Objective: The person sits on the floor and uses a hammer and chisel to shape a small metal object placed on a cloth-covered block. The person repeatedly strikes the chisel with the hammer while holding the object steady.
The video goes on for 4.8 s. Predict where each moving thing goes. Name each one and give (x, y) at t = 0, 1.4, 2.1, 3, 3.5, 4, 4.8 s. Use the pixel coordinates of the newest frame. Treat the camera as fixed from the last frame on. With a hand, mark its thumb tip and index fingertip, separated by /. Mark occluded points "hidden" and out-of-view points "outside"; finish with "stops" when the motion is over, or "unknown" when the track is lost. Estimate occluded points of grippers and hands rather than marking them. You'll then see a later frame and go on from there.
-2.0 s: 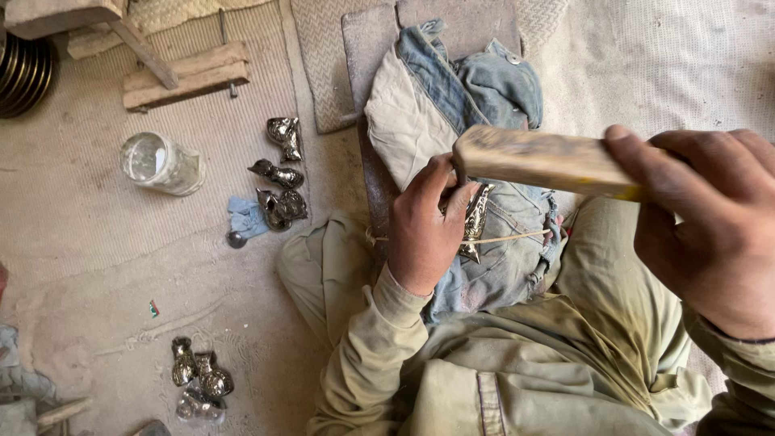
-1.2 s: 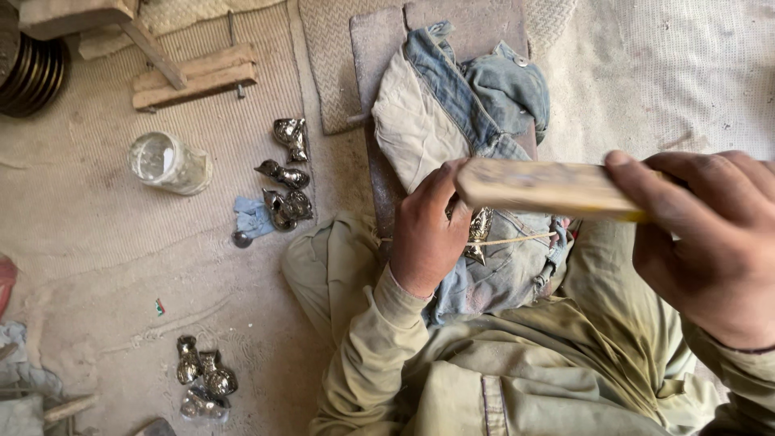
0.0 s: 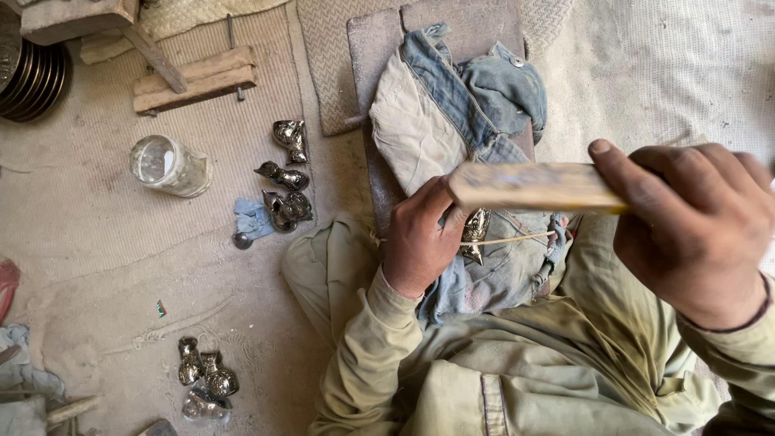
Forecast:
wooden mallet stick with yellow handle: (584, 188) (569, 184) (566, 179) (566, 190) (543, 202) (564, 191) (597, 117)
dark metal chisel: hidden hidden (456, 207) hidden hidden hidden (485, 155)
left hand: (473, 199)/(472, 179) (469, 207)/(466, 182) (469, 210)/(461, 197) (466, 217)/(460, 202) (454, 218)/(453, 202) (459, 219)/(454, 201) (500, 175)/(486, 151)
right hand: (646, 193)/(608, 157) (624, 182)/(580, 134) (621, 165)/(579, 139) (608, 174)/(571, 151) (589, 185)/(547, 144) (593, 188)/(562, 154) (577, 166)/(603, 132)

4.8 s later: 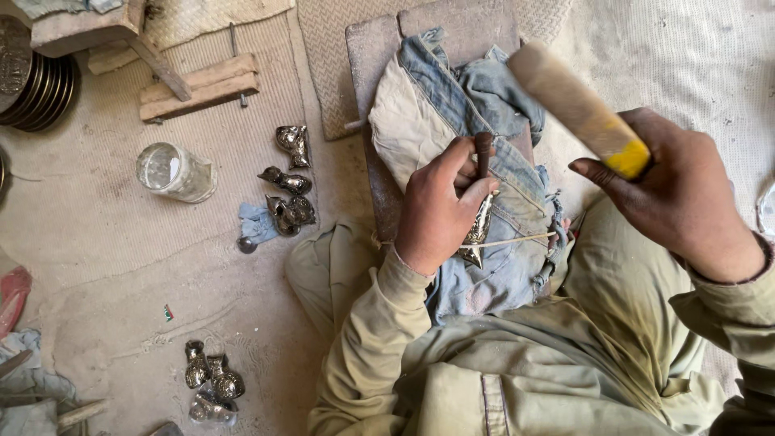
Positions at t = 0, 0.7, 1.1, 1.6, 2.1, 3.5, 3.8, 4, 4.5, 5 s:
wooden mallet stick with yellow handle: (593, 122) (587, 86) (593, 80) (578, 124) (587, 106) (579, 129) (585, 112) (600, 97) (575, 145) (579, 119)
dark metal chisel: (482, 160) (482, 154) (482, 153) (484, 155) (481, 159) (479, 160) (479, 165) (478, 169) (481, 177) (471, 178)
left hand: (498, 180)/(483, 156) (498, 181)/(487, 147) (495, 183)/(485, 146) (499, 185)/(484, 157) (496, 187)/(483, 159) (492, 190)/(479, 161) (495, 196)/(478, 170) (494, 200)/(482, 170) (494, 202)/(486, 169) (487, 204)/(475, 177)
right hand: (574, 171)/(600, 137) (603, 116)/(617, 91) (607, 114)/(622, 89) (614, 151)/(609, 128) (614, 123)/(615, 99) (628, 145)/(620, 129) (615, 142)/(621, 118) (621, 126)/(629, 101) (628, 158)/(607, 132) (617, 144)/(611, 117)

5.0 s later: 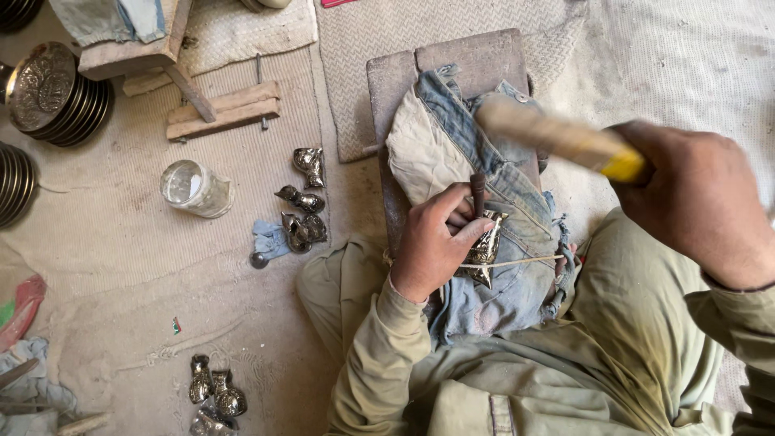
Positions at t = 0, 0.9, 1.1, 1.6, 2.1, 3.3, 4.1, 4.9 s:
wooden mallet stick with yellow handle: (579, 145) (560, 189) (542, 188) (532, 176) (533, 199) (612, 207) (649, 189) (665, 174)
dark metal chisel: (478, 197) (476, 210) (479, 216) (477, 215) (475, 223) (527, 191) (536, 191) (531, 187)
left hand: (493, 222)/(483, 197) (489, 226)/(479, 204) (492, 231)/(485, 208) (490, 234)/(485, 208) (485, 240)/(489, 215) (525, 213)/(533, 166) (529, 208)/(547, 169) (523, 208)/(536, 166)
right hand: (615, 169)/(608, 144) (615, 196)/(605, 173) (602, 201)/(589, 173) (590, 189)/(583, 176) (588, 215)/(579, 184) (603, 243)/(618, 201) (643, 233)/(674, 184) (639, 221)/(672, 176)

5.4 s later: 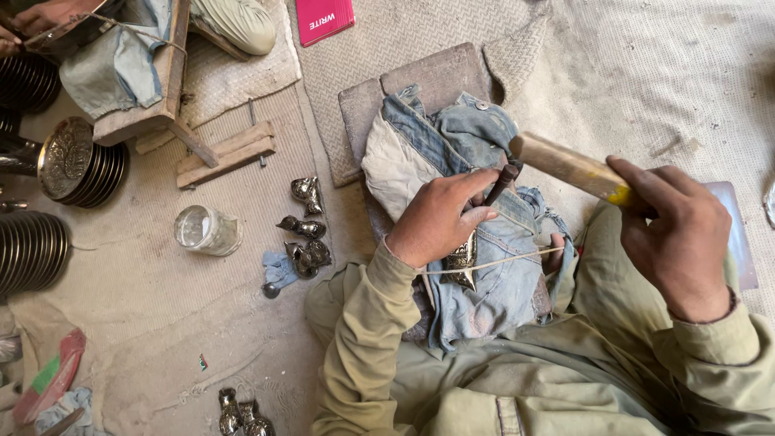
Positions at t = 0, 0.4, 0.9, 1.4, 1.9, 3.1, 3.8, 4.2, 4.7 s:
wooden mallet stick with yellow handle: (587, 176) (590, 180) (584, 185) (541, 191) (524, 213) (562, 221) (567, 212) (587, 179) (562, 191)
dark metal chisel: (498, 189) (497, 192) (497, 194) (428, 164) (445, 164) (463, 212) (458, 203) (470, 197) (475, 199)
engraved metal bird figurine: (460, 256) (460, 256) (460, 256) (460, 256) (458, 254) (476, 258) stops
left hand: (495, 214)/(502, 168) (492, 217)/(498, 170) (491, 216)/(502, 177) (446, 169)/(434, 144) (458, 166)/(452, 150) (476, 232)/(469, 205) (474, 216)/(463, 192) (478, 214)/(473, 178) (482, 211)/(478, 176)
right hand: (632, 197)/(614, 159) (620, 206)/(617, 170) (624, 211)/(619, 174) (520, 240)/(516, 208) (499, 257)/(495, 212) (571, 268)/(573, 228) (591, 255)/(586, 198) (603, 219)/(615, 156) (619, 224)/(593, 171)

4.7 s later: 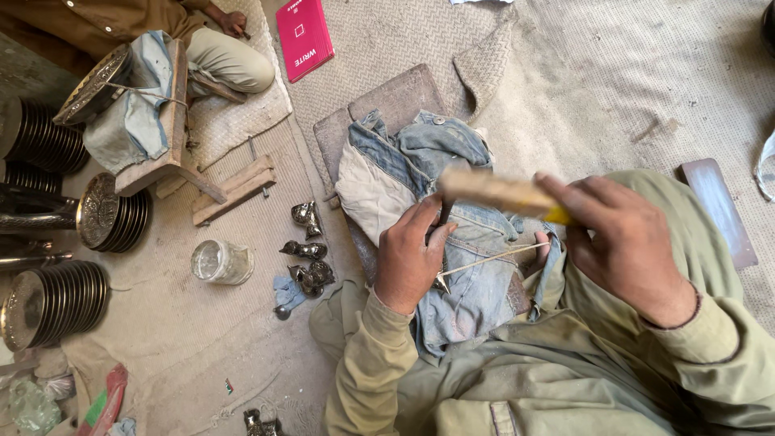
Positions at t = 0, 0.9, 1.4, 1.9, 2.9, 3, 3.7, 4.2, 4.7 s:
wooden mallet stick with yellow handle: (521, 200) (441, 191) (441, 197) (460, 208) (544, 209) (550, 210) (549, 215) (563, 209) (577, 193)
dark metal chisel: (444, 214) (375, 187) (396, 192) (417, 198) (465, 230) (466, 230) (474, 230) stops
engraved metal bird figurine: (440, 279) (433, 256) (440, 256) (445, 264) (449, 278) stops
left hand: (453, 224)/(444, 193) (401, 186)/(384, 174) (437, 190)/(416, 172) (421, 202)/(411, 187) (471, 252)/(466, 213) (472, 254)/(469, 211) (475, 250)/(472, 215) stops
right hand: (579, 226)/(543, 180) (453, 248)/(453, 220) (451, 247)/(455, 218) (461, 269)/(462, 228) (553, 253)/(551, 210) (560, 246)/(560, 201) (586, 238)/(576, 194) (577, 236)/(575, 194) (589, 232)/(588, 190)

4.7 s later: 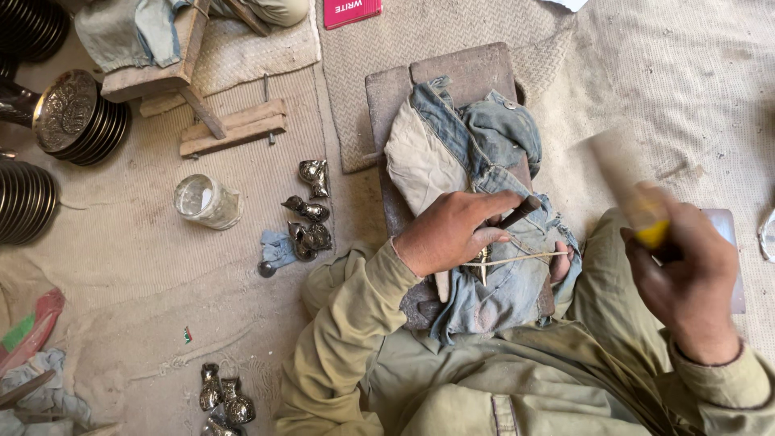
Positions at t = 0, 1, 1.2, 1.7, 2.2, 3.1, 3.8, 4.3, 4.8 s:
wooden mallet stick with yellow handle: (630, 196) (632, 215) (623, 218) (649, 194) (622, 209) (594, 213) (603, 206) (668, 179) (612, 190)
right hand: (630, 238)/(645, 194) (633, 240)/(631, 201) (629, 247)/(639, 206) (599, 239)/(614, 220) (603, 238)/(618, 216) (609, 243)/(616, 217) (602, 233)/(611, 210) (605, 228)/(614, 210) (604, 223)/(617, 209)

